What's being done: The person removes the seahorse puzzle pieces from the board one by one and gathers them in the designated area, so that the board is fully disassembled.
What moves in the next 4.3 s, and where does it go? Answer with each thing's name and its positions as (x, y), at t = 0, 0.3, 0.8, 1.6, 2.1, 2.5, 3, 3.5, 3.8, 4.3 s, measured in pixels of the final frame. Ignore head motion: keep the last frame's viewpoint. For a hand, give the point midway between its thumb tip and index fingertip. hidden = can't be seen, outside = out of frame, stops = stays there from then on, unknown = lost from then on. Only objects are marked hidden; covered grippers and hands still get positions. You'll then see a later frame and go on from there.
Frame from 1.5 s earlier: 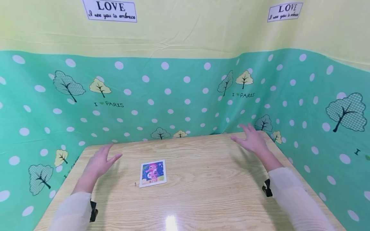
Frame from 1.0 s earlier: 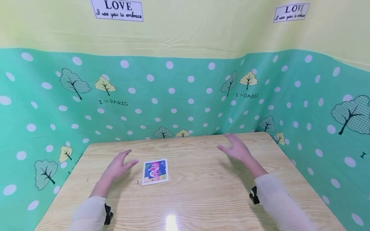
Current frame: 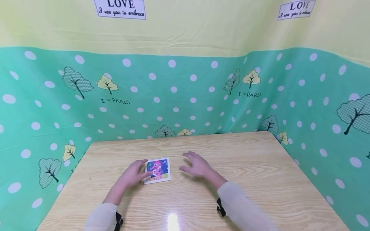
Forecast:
seahorse puzzle board: (157, 171) (157, 171) (157, 170) (164, 169) (177, 167) (189, 167) (199, 171) (200, 174) stops
blue corner puzzle piece: (164, 163) (164, 163) (164, 162) (171, 162) (184, 160) (195, 160) (204, 163) stops
left hand: (146, 167) (146, 170) (147, 174) (153, 174) (166, 172) (178, 172) (189, 175) stops
right hand: (179, 161) (170, 167) (160, 172) (166, 173) (180, 171) (193, 171) (203, 174) (205, 178) unknown

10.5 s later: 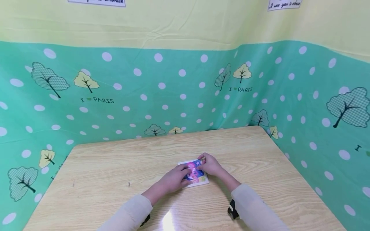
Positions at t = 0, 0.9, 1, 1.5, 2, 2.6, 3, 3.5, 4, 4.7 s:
blue corner puzzle piece: (198, 163) (199, 163) (199, 163) (198, 163) (198, 163) (197, 162) (197, 162) (200, 160) (202, 159) (207, 157)
right hand: (196, 165) (196, 165) (196, 165) (196, 165) (196, 165) (196, 162) (197, 161) (199, 159) (202, 158) (207, 156)

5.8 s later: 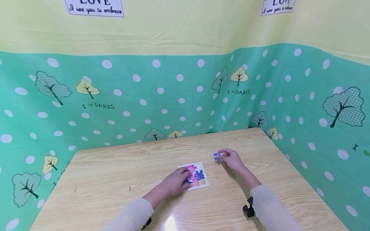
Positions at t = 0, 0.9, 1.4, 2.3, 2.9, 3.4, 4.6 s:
blue corner puzzle piece: (217, 157) (223, 155) (227, 155) (231, 155) stops
right hand: (218, 155) (225, 153) (228, 152) (233, 153) (234, 153) (235, 155) (233, 156)

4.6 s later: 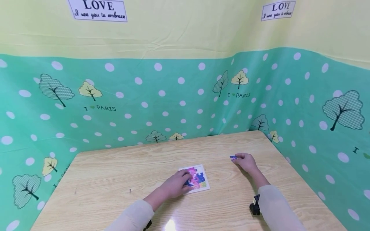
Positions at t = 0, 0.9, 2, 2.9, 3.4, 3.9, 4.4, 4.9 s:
right hand: (233, 159) (234, 158) (225, 157) (212, 161) (207, 164) (201, 167) (197, 168) (194, 169)

